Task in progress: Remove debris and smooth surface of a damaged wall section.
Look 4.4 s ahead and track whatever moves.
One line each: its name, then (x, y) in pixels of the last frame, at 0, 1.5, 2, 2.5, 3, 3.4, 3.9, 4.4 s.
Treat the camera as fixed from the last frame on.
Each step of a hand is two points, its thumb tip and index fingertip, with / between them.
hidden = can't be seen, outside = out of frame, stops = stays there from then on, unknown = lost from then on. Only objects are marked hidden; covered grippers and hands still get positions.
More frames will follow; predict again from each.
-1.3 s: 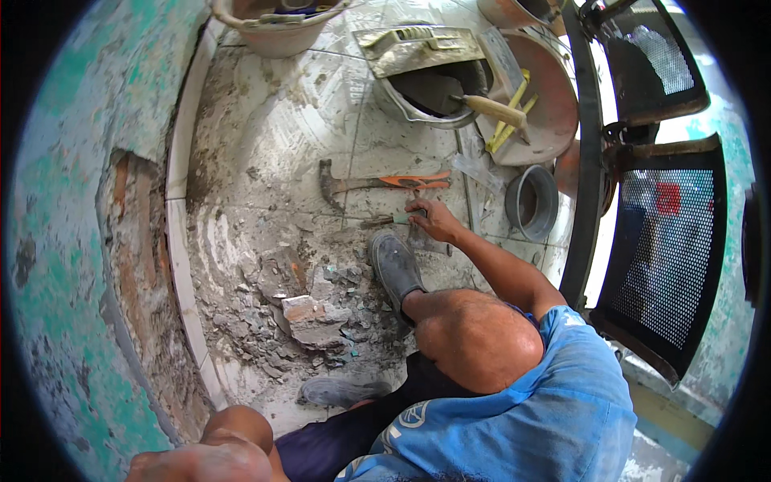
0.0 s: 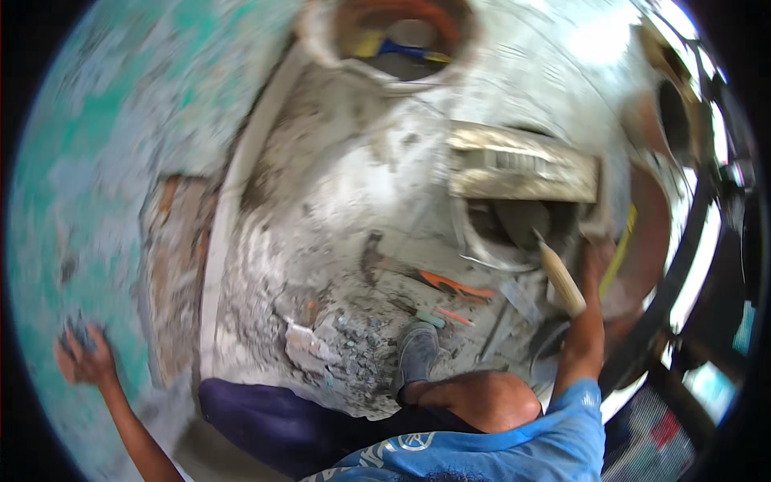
wide scraper with beige handle and grey blade: (608, 193) (278, 213) (289, 216) (245, 253) (221, 296) (256, 342) (249, 226) (247, 348)
pile of plaster rubble: (307, 340) (307, 340) (307, 340) (307, 340) (307, 340) (321, 347) (320, 343) (315, 368)
left hand: (81, 324)/(63, 325) (158, 397)/(142, 396) (258, 396)/(245, 385) (242, 340)/(235, 334) (230, 324)/(215, 313) (273, 349)/(267, 337) (242, 267)/(239, 250) (259, 356)/(241, 341)
right hand: (597, 242)/(604, 235) (351, 206)/(314, 192) (341, 192)/(300, 196) (261, 223)/(238, 237) (245, 251)/(222, 265) (287, 282)/(271, 297) (280, 178)/(254, 195) (294, 299)/(266, 307)

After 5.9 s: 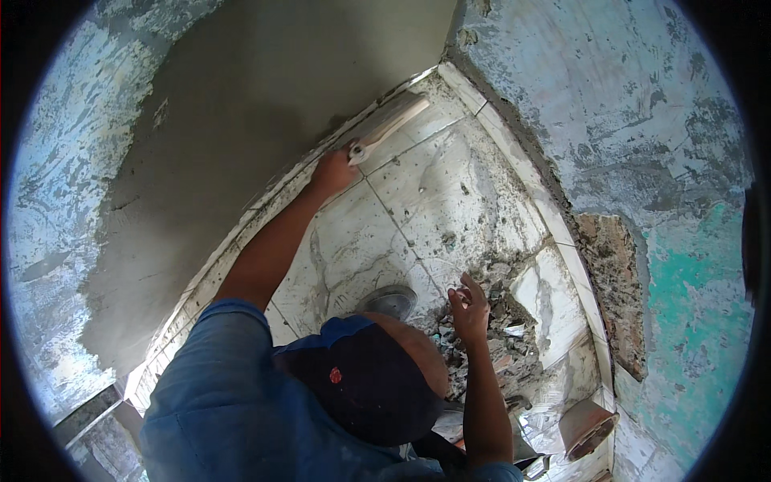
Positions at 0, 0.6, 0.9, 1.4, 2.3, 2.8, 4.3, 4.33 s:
wide scraper with beige handle and grey blade: (383, 128) (419, 98) (453, 168) (485, 221) (461, 218) (480, 214) (525, 254) (517, 265)
left hand: (354, 167)/(357, 142) (390, 138)/(384, 129) (404, 184)/(406, 172) (435, 231)/(453, 218) (407, 242)/(418, 224) (431, 222)/(456, 206) (495, 230)/(494, 228) (488, 243)/(489, 242)
right hand: (451, 292)/(465, 275) (467, 304)/(481, 291) (470, 306)/(483, 296) (475, 308)/(487, 299) (522, 315)/(529, 309) (517, 327)/(524, 322) (529, 333)/(544, 330) (525, 332)/(542, 329)

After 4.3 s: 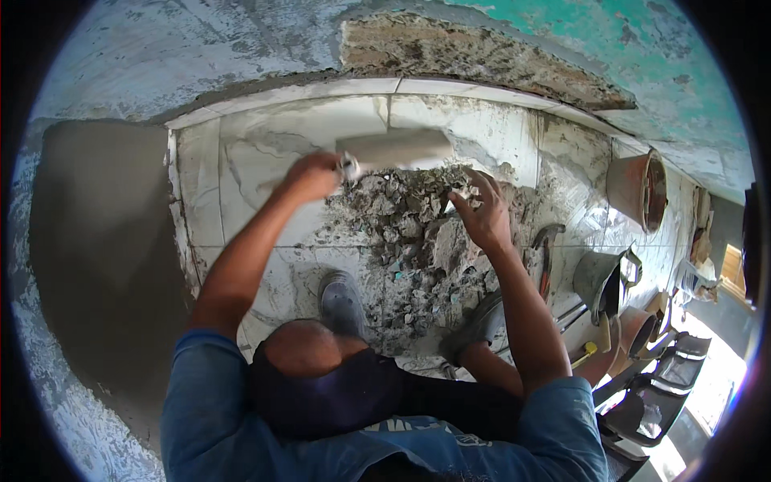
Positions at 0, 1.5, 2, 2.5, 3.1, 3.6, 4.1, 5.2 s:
wide scraper with beige handle and grey blade: (385, 152) (573, 233) (507, 219) (540, 154) (576, 172) (540, 159) (527, 161) (456, 218)
pile of plaster rubble: (428, 239) (428, 239) (428, 239) (428, 239) (428, 239) (428, 239) (428, 239) (432, 260)
left hand: (338, 172)/(342, 168) (345, 185)/(337, 159) (389, 207)/(388, 177) (369, 157)/(364, 128) (373, 159)/(364, 129) unknown
right hand: (454, 197)/(472, 173) (555, 260)/(572, 249) (517, 253)/(528, 233) (549, 201)/(553, 173) (577, 181)/(576, 182) (537, 178)/(537, 179) (524, 191)/(523, 190) (498, 229)/(480, 219)

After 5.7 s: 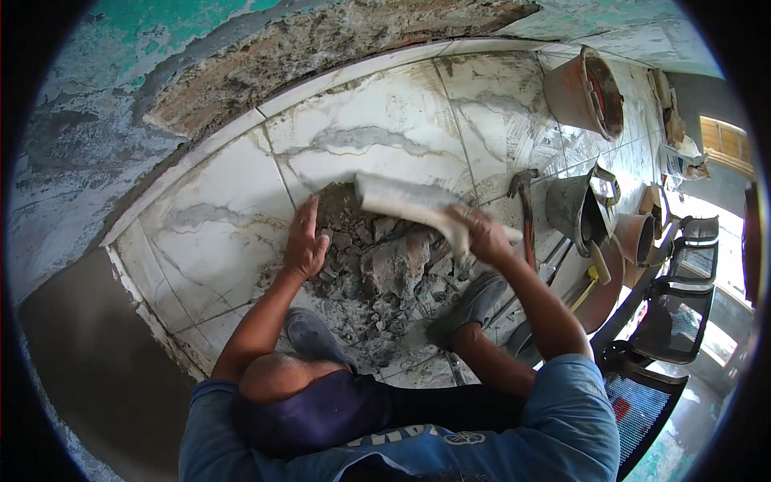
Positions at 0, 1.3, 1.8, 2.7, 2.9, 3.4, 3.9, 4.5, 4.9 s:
wide scraper with beige handle and grey blade: (422, 208) (294, 192) (244, 155) (198, 165) (180, 181) (173, 161) (341, 78) (375, 138) (297, 168)
left hand: (327, 236)/(313, 198) (234, 234)/(230, 210) (217, 237)/(193, 228) (192, 265)/(176, 262) (185, 269)/(169, 267) (182, 265)/(166, 261) (177, 253)/(163, 249) (236, 187)/(223, 168) (214, 215)/(206, 192)
right hand: (464, 230)/(452, 206) (319, 178)/(292, 176) (276, 144)/(241, 142) (220, 165)/(190, 162) (205, 180)/(178, 179) (195, 177)/(169, 168) (364, 119)/(350, 93) (420, 153)/(399, 133) (338, 158)/(313, 156)

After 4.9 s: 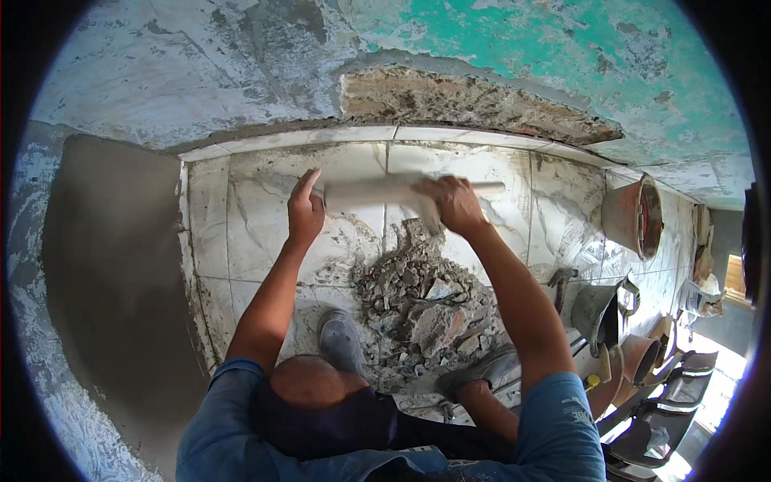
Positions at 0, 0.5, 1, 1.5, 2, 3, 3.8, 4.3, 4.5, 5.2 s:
wide scraper with beige handle and grey blade: (392, 193) (431, 194) (435, 198) (451, 299) (482, 279) (491, 421) (479, 362) stops
pale pink plastic dustpan: (605, 380) (605, 380) (605, 380) (605, 380) (605, 380) (605, 380) (605, 380) (605, 380) (605, 380) (583, 385)
yellow tape measure: (592, 381) (592, 381) (592, 381) (592, 381) (592, 381) (592, 381) (592, 381) (574, 381) (581, 360) (639, 321)
pile of plaster rubble: (428, 307) (428, 307) (428, 307) (421, 337) (429, 326) stops
left hand: (312, 193)/(316, 170) (320, 202)/(322, 188) (380, 210)/(389, 184) (391, 295)/(411, 281) (431, 224)/(443, 207) (425, 233)/(440, 215) (383, 235)/(419, 208) (340, 228)/(374, 194) (331, 226)/(361, 189) (290, 210)/(318, 173)
right hand: (439, 199)/(420, 188) (473, 218)/(458, 199) (465, 214)/(451, 195) (481, 311)/(469, 298) (499, 321)/(501, 298) (450, 437)/(453, 434) (548, 401)/(543, 411) (622, 401)/(618, 401) (653, 381)/(648, 382) (565, 409)/(558, 432)

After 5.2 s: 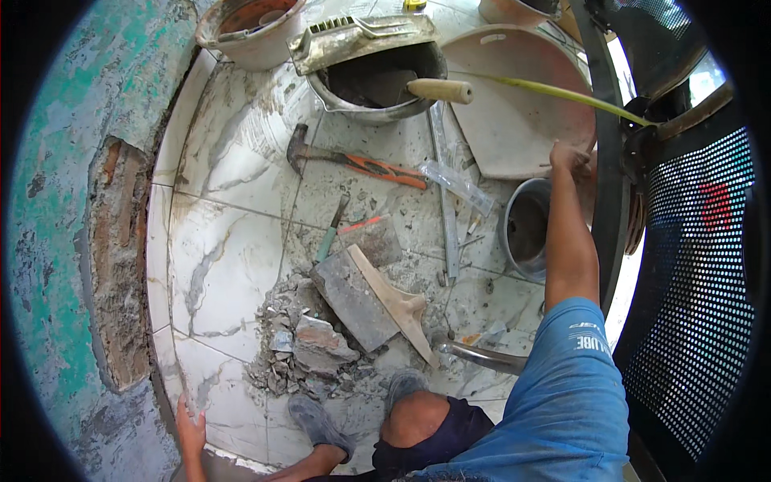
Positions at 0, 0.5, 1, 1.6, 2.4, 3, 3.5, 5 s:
wide scraper with beige handle and grey blade: (367, 300) (367, 300) (367, 300) (367, 300) (367, 300) (367, 300) (367, 300) (419, 244)
pale pink plastic dustpan: (518, 102) (519, 78) (518, 91) (551, 100) (304, 247) (315, 189) (203, 425) (260, 411)
left hand: (200, 417)/(180, 395) (196, 410)/(176, 386) (200, 407)/(178, 384) (195, 394)/(173, 366) (187, 317)/(193, 250) (191, 263)/(187, 255) (136, 462)/(127, 445) (217, 454)/(204, 454)
right hand: (556, 134)/(589, 153) (567, 122)/(575, 138) (544, 119)/(564, 143) (606, 78)/(590, 72) outside (489, 253)/(448, 234) (398, 313)/(440, 272) (449, 273)/(454, 263)

